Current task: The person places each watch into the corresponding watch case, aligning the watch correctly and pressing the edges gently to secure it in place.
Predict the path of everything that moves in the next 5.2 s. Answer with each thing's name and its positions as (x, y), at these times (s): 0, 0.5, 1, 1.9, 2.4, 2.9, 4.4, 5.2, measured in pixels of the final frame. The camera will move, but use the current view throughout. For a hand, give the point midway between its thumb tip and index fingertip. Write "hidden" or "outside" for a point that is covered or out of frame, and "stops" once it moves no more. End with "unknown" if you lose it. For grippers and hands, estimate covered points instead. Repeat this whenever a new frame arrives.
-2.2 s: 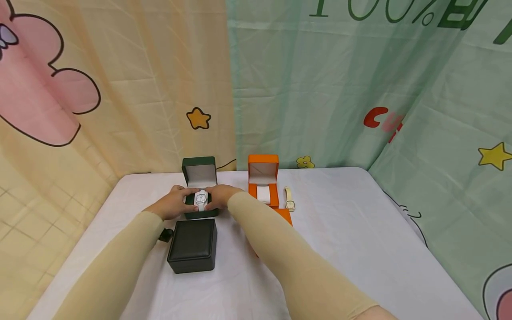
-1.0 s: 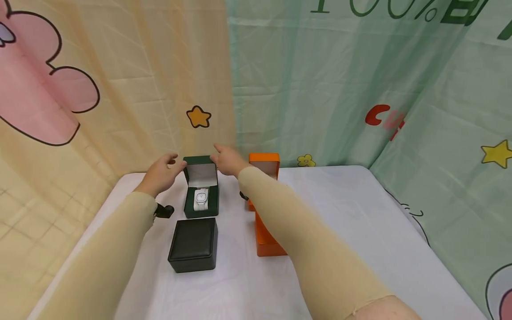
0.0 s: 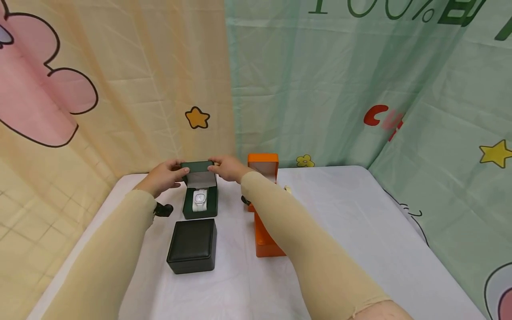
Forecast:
left hand: (185, 167) (186, 169) (186, 170) (184, 173) (184, 178) (184, 182) (183, 197) (184, 197)
right hand: (205, 164) (205, 166) (205, 167) (205, 171) (204, 175) (204, 180) (205, 196) (205, 196)

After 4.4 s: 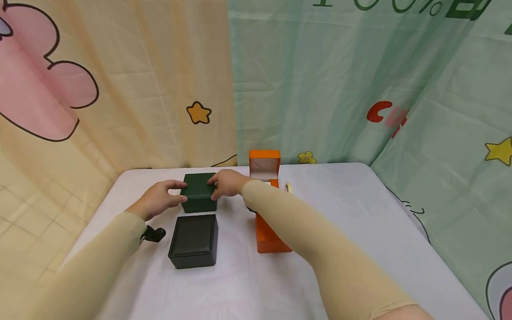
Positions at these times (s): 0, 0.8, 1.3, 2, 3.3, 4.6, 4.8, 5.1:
left hand: (184, 193) (186, 193) (185, 193) (185, 193) (222, 177) (254, 187) (256, 188) (259, 190)
right hand: (206, 193) (206, 192) (206, 192) (206, 192) (260, 164) (288, 188) (290, 194) (290, 198)

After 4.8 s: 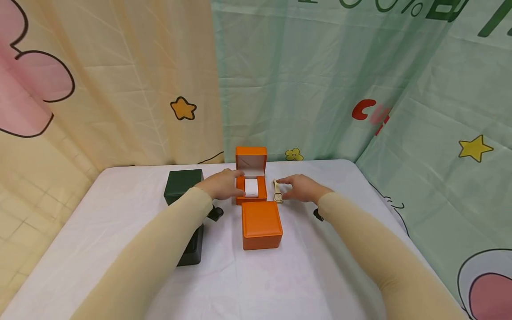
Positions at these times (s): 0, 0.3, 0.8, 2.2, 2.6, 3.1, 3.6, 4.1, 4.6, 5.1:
gold watch with cream strap: (278, 196) (278, 196) (278, 196) (277, 194) (278, 193) (280, 189) (280, 185) (280, 184) stops
right hand: (277, 190) (277, 195) (277, 198) (273, 198) (273, 197) (275, 190) (274, 187) (274, 185) (273, 184) (274, 180)

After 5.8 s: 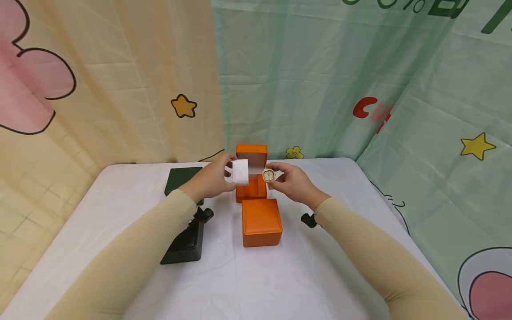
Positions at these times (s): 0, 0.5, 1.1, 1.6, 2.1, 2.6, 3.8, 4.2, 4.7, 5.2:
white watch cushion: (240, 172) (239, 174) (240, 177) (240, 181) (241, 184) stops
gold watch with cream strap: (269, 175) (266, 174) (264, 176) (260, 177) (258, 179) (256, 180) (254, 182) (254, 182) (249, 183) (249, 184)
left hand: (235, 174) (234, 175) (235, 179) (234, 182) (234, 186) stops
right hand: (265, 176) (262, 174) (260, 176) (256, 177) (254, 178) (253, 180) (252, 182) (252, 182) (249, 184) (247, 185)

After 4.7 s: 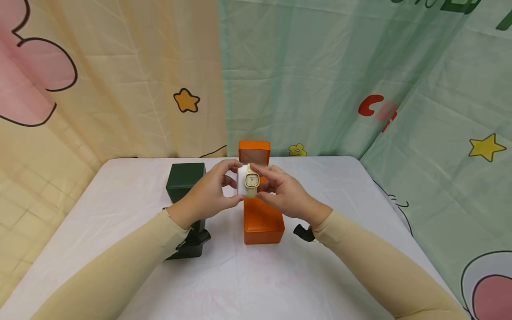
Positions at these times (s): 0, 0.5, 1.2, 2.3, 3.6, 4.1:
white watch cushion: (246, 182) (248, 183) (249, 185) (250, 185) (252, 173) (254, 170)
gold watch with cream strap: (252, 180) (252, 182) (252, 184) (253, 183) (253, 170) (255, 166)
left hand: (241, 183) (242, 184) (243, 185) (245, 185) (247, 172) (249, 169)
right hand: (252, 181) (250, 182) (249, 183) (244, 183) (256, 172) (256, 170)

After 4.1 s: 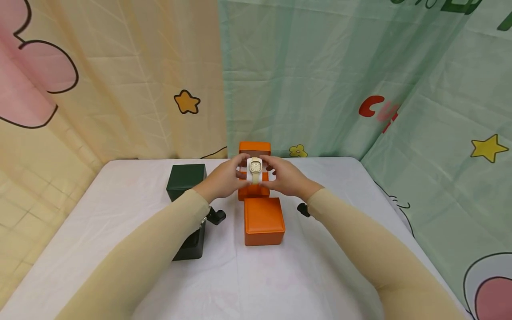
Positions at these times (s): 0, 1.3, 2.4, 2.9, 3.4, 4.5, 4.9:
white watch cushion: (254, 171) (254, 182) stops
gold watch with cream strap: (255, 167) (255, 179) stops
left hand: (249, 170) (249, 182) stops
right hand: (257, 171) (255, 183) stops

